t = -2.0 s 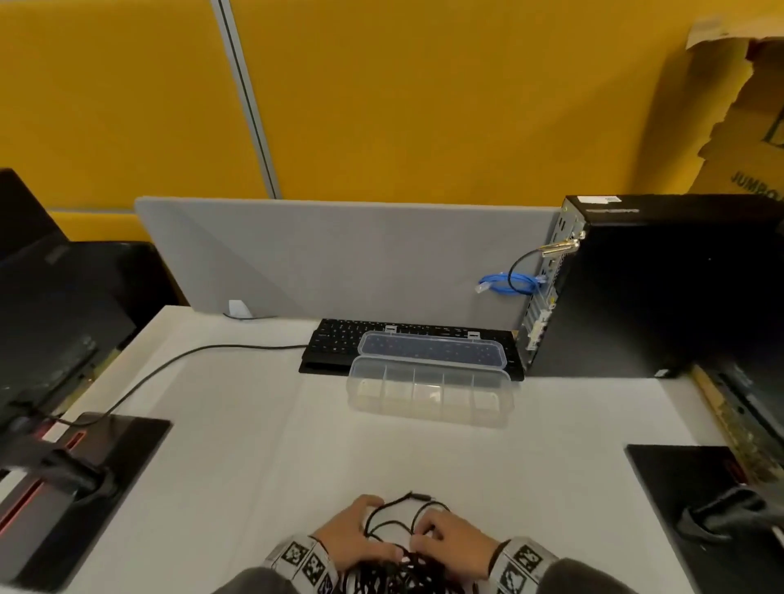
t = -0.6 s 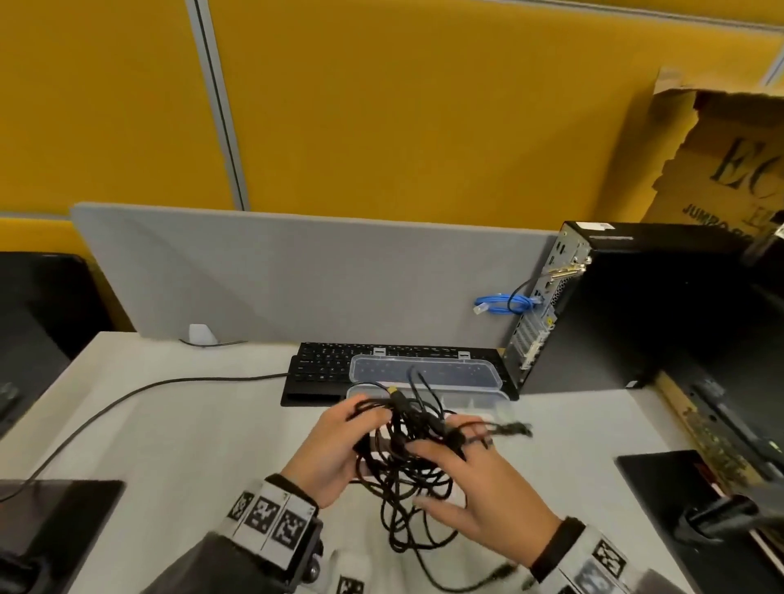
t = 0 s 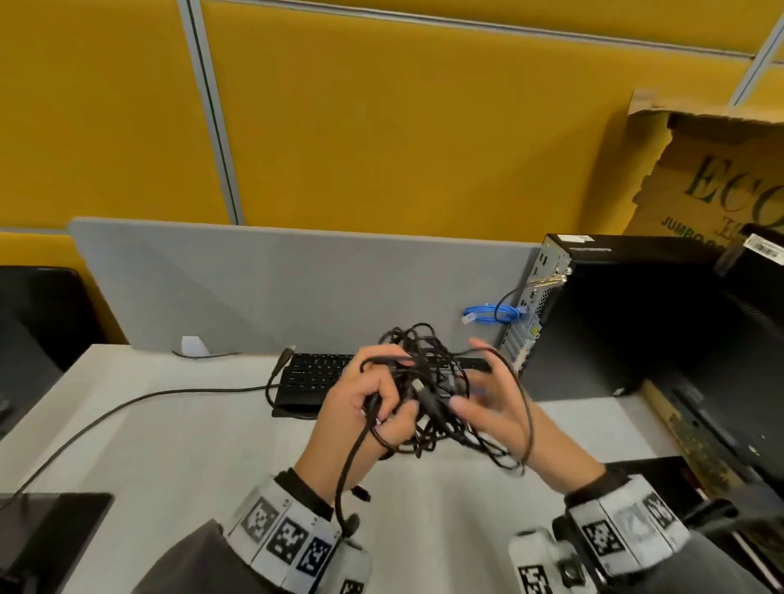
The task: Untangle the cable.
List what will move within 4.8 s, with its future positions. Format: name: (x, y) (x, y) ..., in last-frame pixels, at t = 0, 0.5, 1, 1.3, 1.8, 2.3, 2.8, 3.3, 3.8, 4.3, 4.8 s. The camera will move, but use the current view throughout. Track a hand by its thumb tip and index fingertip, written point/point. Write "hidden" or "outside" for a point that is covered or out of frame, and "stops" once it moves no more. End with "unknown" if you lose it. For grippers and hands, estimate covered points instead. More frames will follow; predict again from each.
tangled bundle of black cables: (429, 392) (437, 424) (424, 402) (410, 387) (420, 384) (434, 383) (439, 376) (442, 369) (448, 382) (454, 387) (446, 390)
left hand: (414, 410)/(389, 422) (363, 403)/(359, 383) (407, 373)/(385, 345) (387, 357)/(368, 337) (392, 354)/(377, 333) (413, 362)/(395, 335) (420, 358)/(407, 333) (412, 312)/(407, 301) (421, 321)/(425, 327) (433, 346)/(430, 314) (423, 333)/(429, 308)
right hand: (445, 404)/(455, 349) (466, 397)/(463, 399) (483, 382)/(498, 333) (525, 368)/(512, 358) (506, 391)/(526, 385) (516, 353)/(486, 349) (510, 308)/(494, 310) (490, 322)/(486, 324) (484, 334)/(472, 336) (475, 357)/(479, 369) (454, 358)/(446, 353)

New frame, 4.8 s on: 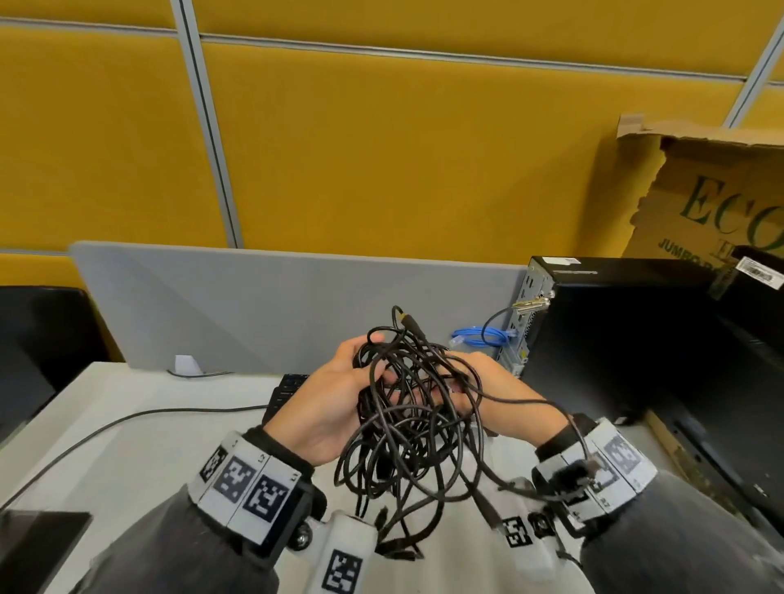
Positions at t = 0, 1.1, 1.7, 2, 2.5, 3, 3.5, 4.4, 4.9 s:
tangled bundle of black cables: (410, 416) (385, 397) (390, 415) (394, 421) (386, 414) (366, 385) (302, 371) (333, 368) (366, 405)
right hand: (420, 383)/(413, 378) (401, 340)/(406, 346) (405, 396)/(396, 404) (403, 381)/(405, 400) (408, 377)/(403, 383) (409, 407)/(429, 410) (549, 309)/(557, 354) (430, 368)/(418, 385) (444, 369)/(423, 375)

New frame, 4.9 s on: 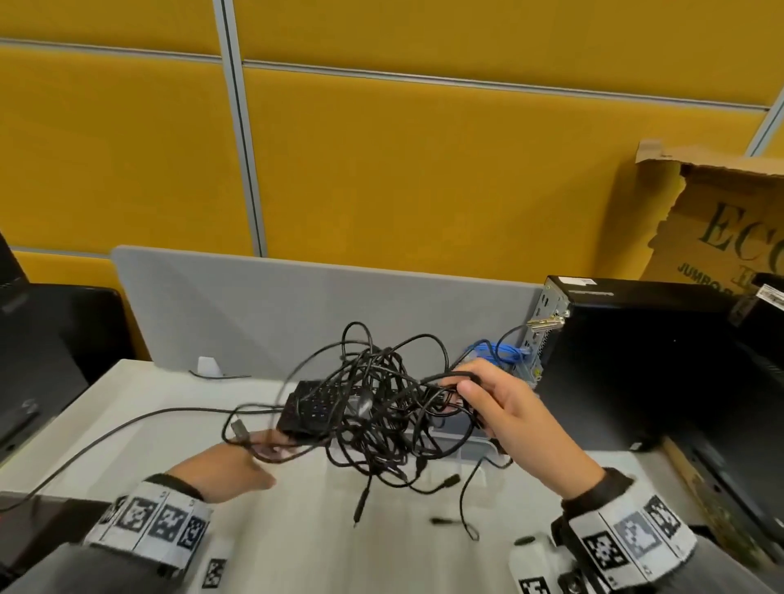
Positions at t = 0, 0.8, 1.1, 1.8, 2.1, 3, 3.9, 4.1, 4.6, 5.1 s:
tangled bundle of black cables: (382, 410) (398, 472) (391, 463) (394, 419) (392, 414) (380, 424) (370, 429) (365, 430) (348, 421) (339, 422)
left hand: (274, 476)/(300, 453) (405, 439)/(397, 425) (407, 431)/(392, 404) (401, 400)/(398, 383) (403, 401)/(408, 379) (376, 396)/(371, 359) (358, 372)/(356, 371) (335, 365)/(347, 368) (320, 355)/(330, 355) (305, 347)/(310, 348)
right hand: (458, 380)/(438, 385) (488, 387)/(486, 385) (457, 382)/(454, 381) (425, 404)/(444, 417) (415, 403)/(429, 415) (438, 401)/(423, 400) (521, 358)/(528, 370) (474, 384)/(465, 402) (495, 378)/(492, 366) (510, 336)/(510, 356)

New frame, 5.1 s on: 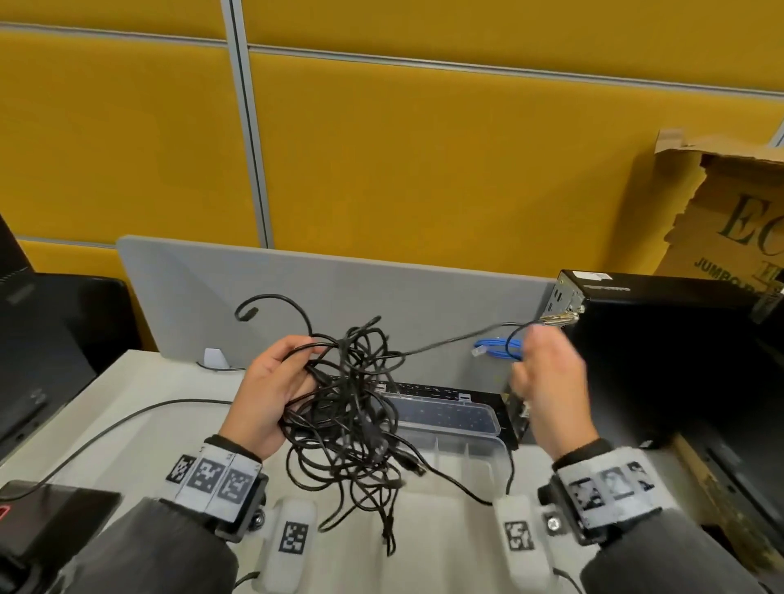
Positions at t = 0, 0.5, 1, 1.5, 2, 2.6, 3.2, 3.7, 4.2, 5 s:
tangled bundle of black cables: (349, 419) (374, 424) (353, 438) (365, 411) (371, 429) (385, 438) (390, 457) (397, 468) (372, 481) (373, 534)
left hand: (314, 341)/(319, 342) (338, 354)/(343, 354) (340, 364)/(335, 358) (312, 329)/(324, 328) (325, 340)/(338, 347) (349, 347)/(362, 352) (361, 387)/(366, 379) (388, 385)/(395, 409) (331, 327)/(367, 322) (372, 553)/(378, 492)
right hand: (524, 333)/(525, 353) (415, 399)/(413, 385) (569, 344)/(556, 356) (458, 429)/(429, 434) (502, 379)/(491, 406) (430, 415)/(410, 415) (426, 403)/(412, 419) (428, 432)/(445, 394) (430, 477)/(413, 438) (541, 308)/(526, 351)

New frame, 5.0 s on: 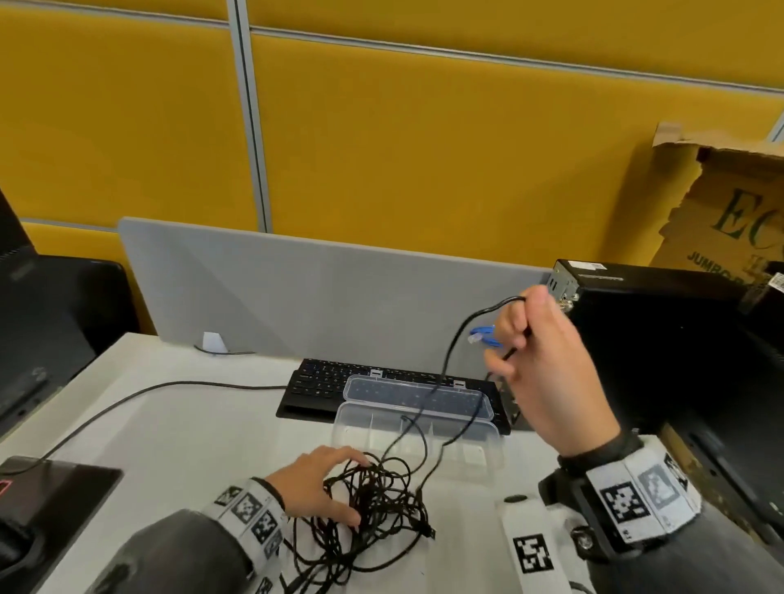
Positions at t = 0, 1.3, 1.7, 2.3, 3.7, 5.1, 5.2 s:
tangled bundle of black cables: (370, 505) (360, 467) (385, 457) (420, 458) (396, 424) (395, 408) (389, 403)
left hand: (368, 526)/(374, 470) (363, 417)/(340, 420) (284, 361)/(321, 369) (406, 424)/(403, 416) (360, 354)/(366, 364) (356, 336)/(361, 354) (347, 337)/(355, 351)
right hand: (536, 289)/(521, 330) (391, 447)/(396, 438) (416, 416)/(415, 427) (446, 392)/(438, 401) (445, 383)/(441, 362) (414, 393)/(399, 404) (422, 384)/(425, 402)

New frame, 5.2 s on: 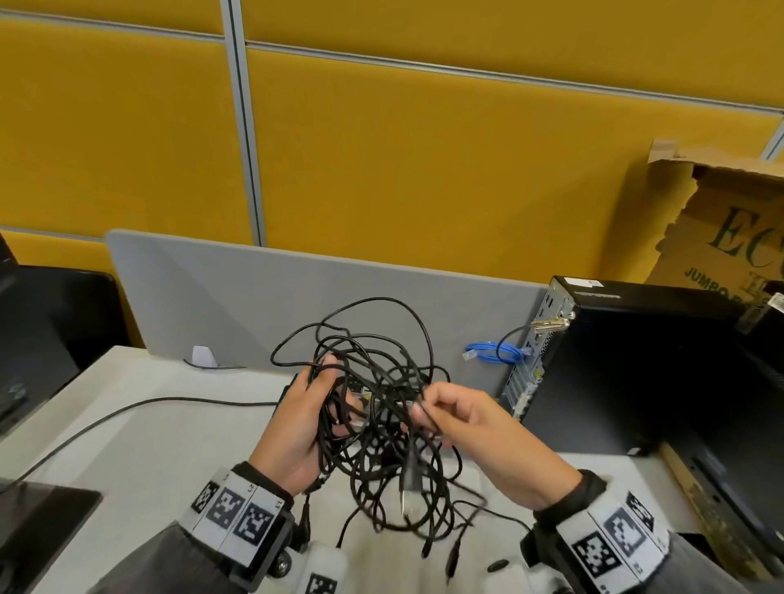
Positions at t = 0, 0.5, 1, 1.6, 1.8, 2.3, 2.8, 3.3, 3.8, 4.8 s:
tangled bundle of black cables: (377, 429) (376, 415) (369, 401) (371, 398) (365, 417) (373, 475) (362, 531) (356, 539) (364, 534) (361, 524)
left hand: (335, 358)/(343, 372) (309, 365)/(311, 375) (312, 348)/(315, 358) (308, 342)/(313, 351) (315, 357)/(316, 384) (403, 512)/(335, 379) (376, 467)/(368, 481) (370, 424)/(380, 448) (400, 447)/(387, 461) (395, 477)/(388, 440)
right hand: (412, 409)/(414, 429) (495, 340)/(493, 362) (497, 351)/(477, 373) (448, 414)/(451, 413) (433, 425)/(448, 427) (366, 411)/(384, 441) (491, 298)/(479, 330) (392, 462)/(395, 425) (409, 410)/(424, 424) (400, 385)/(432, 420)

